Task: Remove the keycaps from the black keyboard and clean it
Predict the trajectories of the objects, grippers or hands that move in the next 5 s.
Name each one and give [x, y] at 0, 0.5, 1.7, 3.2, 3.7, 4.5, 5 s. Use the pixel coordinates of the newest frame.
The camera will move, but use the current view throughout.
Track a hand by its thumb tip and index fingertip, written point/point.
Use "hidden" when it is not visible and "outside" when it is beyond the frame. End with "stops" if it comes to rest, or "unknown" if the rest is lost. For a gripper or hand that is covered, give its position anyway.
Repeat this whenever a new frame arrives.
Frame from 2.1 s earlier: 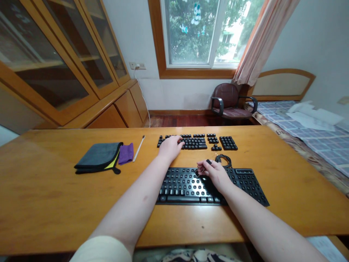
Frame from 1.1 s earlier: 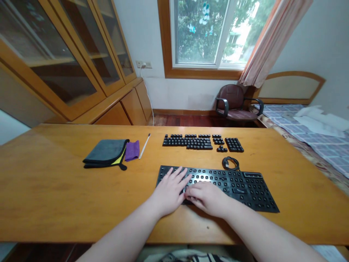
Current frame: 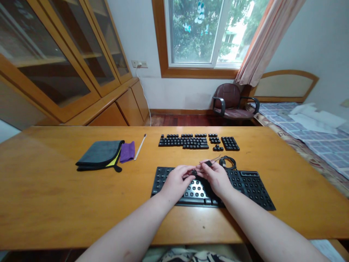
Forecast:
wire keycap puller: [208, 164] [208, 165] [210, 165] [207, 166] [192, 180] [191, 184] [204, 168]
black keyboard: [213, 188] [213, 188] [213, 188] [213, 188] [215, 189] [218, 189] [220, 189]
black keycap: [194, 173] hidden [181, 146] stops
black keycap: [182, 193] [182, 193] [182, 193] [182, 193] [182, 193] [187, 192] [193, 180]
left hand: [194, 177]/[197, 170] [193, 180]/[199, 173] [182, 148]/[182, 145] [183, 145]/[183, 141] [179, 207]/[178, 172] unknown
right hand: [203, 165]/[202, 164] [203, 164]/[202, 165] [204, 163]/[203, 163] [201, 166]/[200, 165] [186, 184]/[185, 182] [187, 187]/[185, 189] [198, 169]/[197, 172]

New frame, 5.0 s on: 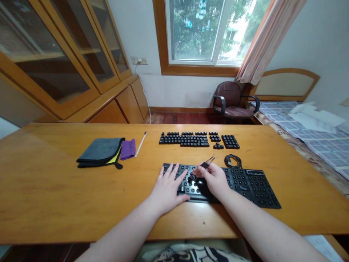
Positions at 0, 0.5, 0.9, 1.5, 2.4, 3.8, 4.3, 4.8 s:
wire keycap puller: [204, 165] [209, 160] [208, 159] [210, 158] [213, 158] stops
black keycap: [193, 177] [196, 173] [196, 172] [188, 161] [178, 145] stops
left hand: [188, 199]/[187, 171] [195, 174]/[197, 168] [194, 175]/[199, 169] [186, 161]/[189, 158] [177, 146]/[178, 143] stops
right hand: [198, 166]/[197, 168] [204, 161]/[202, 162] [203, 159]/[203, 161] [206, 157]/[205, 160] [208, 157]/[208, 160] stops

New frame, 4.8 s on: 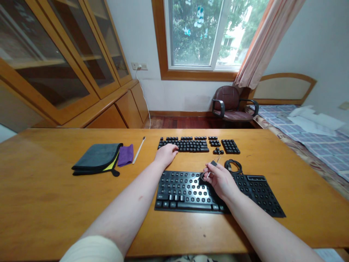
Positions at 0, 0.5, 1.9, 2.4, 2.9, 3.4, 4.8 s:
wire keycap puller: [213, 164] [192, 177] [198, 169] [218, 161] [215, 162] [209, 162] [209, 163]
black keycap: [182, 198] hidden [189, 185] [198, 179] [200, 176] [194, 171] [175, 152]
left hand: [177, 152]/[178, 150] [181, 197]/[185, 181] unknown
right hand: [209, 163]/[208, 166] [187, 181]/[185, 183] [192, 171]/[194, 174] [219, 158]/[216, 161] [215, 158]/[213, 161] [205, 161]/[204, 164] [205, 161]/[203, 166]

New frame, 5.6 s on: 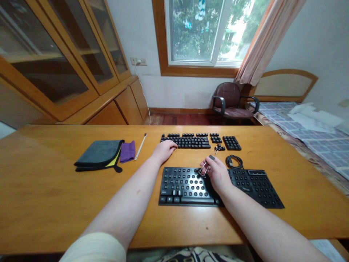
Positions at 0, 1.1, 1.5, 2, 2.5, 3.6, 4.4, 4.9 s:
wire keycap puller: [211, 159] [211, 159] [192, 179] [182, 191] [202, 165] [202, 167] [204, 164] [204, 164]
black keycap: [180, 193] [180, 193] [180, 193] [184, 185] [188, 177] [191, 179] [172, 148] [173, 147]
left hand: [175, 148]/[178, 148] [175, 146]/[176, 145] [178, 176]/[183, 167] [187, 205]/[188, 175] [186, 197]/[186, 171] [194, 185]/[196, 182] [174, 150]/[172, 147] [173, 148]/[173, 147]
right hand: [207, 157]/[205, 162] [206, 158]/[204, 163] [185, 183]/[183, 183] [179, 202]/[175, 199] [195, 165]/[193, 169] [194, 168]/[192, 171] [198, 164]/[195, 168] [198, 165]/[196, 169]

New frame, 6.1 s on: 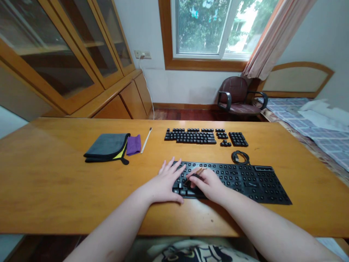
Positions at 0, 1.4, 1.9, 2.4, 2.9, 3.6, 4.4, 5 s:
wire keycap puller: [195, 176] [199, 167] [194, 174] [200, 172] [203, 165] [201, 165] [207, 164] [206, 165]
black keyboard: [228, 183] [236, 184] stops
black keycap: [182, 186] hidden hidden [190, 183] [190, 175] [190, 177] [173, 143] [174, 143]
left hand: [182, 207]/[185, 167] [194, 201]/[196, 168] [194, 201]/[195, 166] [194, 202]/[195, 166] [191, 180]/[191, 173] [191, 180]/[194, 177] [173, 144]/[174, 141] [173, 144]/[173, 142]
right hand: [190, 178]/[187, 181] [192, 169]/[192, 173] [189, 179]/[187, 179] [193, 175]/[191, 179] [198, 166]/[195, 166] [196, 167]/[194, 167] [200, 164]/[199, 165] [199, 165]/[197, 166]

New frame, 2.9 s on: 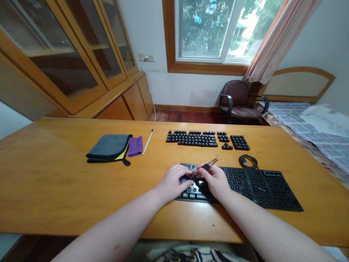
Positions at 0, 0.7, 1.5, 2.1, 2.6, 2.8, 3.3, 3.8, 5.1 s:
wire keycap puller: [206, 167] [204, 167] [209, 167] [208, 167] [208, 167] [207, 167] [208, 167] [195, 174] [190, 189]
black keycap: [193, 177] [193, 180] [175, 145] stops
left hand: [193, 183]/[193, 175] [193, 183]/[196, 179] [175, 145]/[176, 142] [175, 146]/[175, 144] [176, 145]/[176, 143] [176, 145]/[176, 143] [174, 144]/[174, 142] [187, 202]/[189, 168] [190, 194]/[198, 174]
right hand: [200, 169]/[197, 168] [198, 169]/[196, 169] [202, 167]/[201, 167] [202, 168]/[199, 168] [201, 168]/[198, 169] [201, 168]/[198, 169] [201, 168]/[198, 169] [192, 178]/[188, 177] [189, 194]/[186, 191]

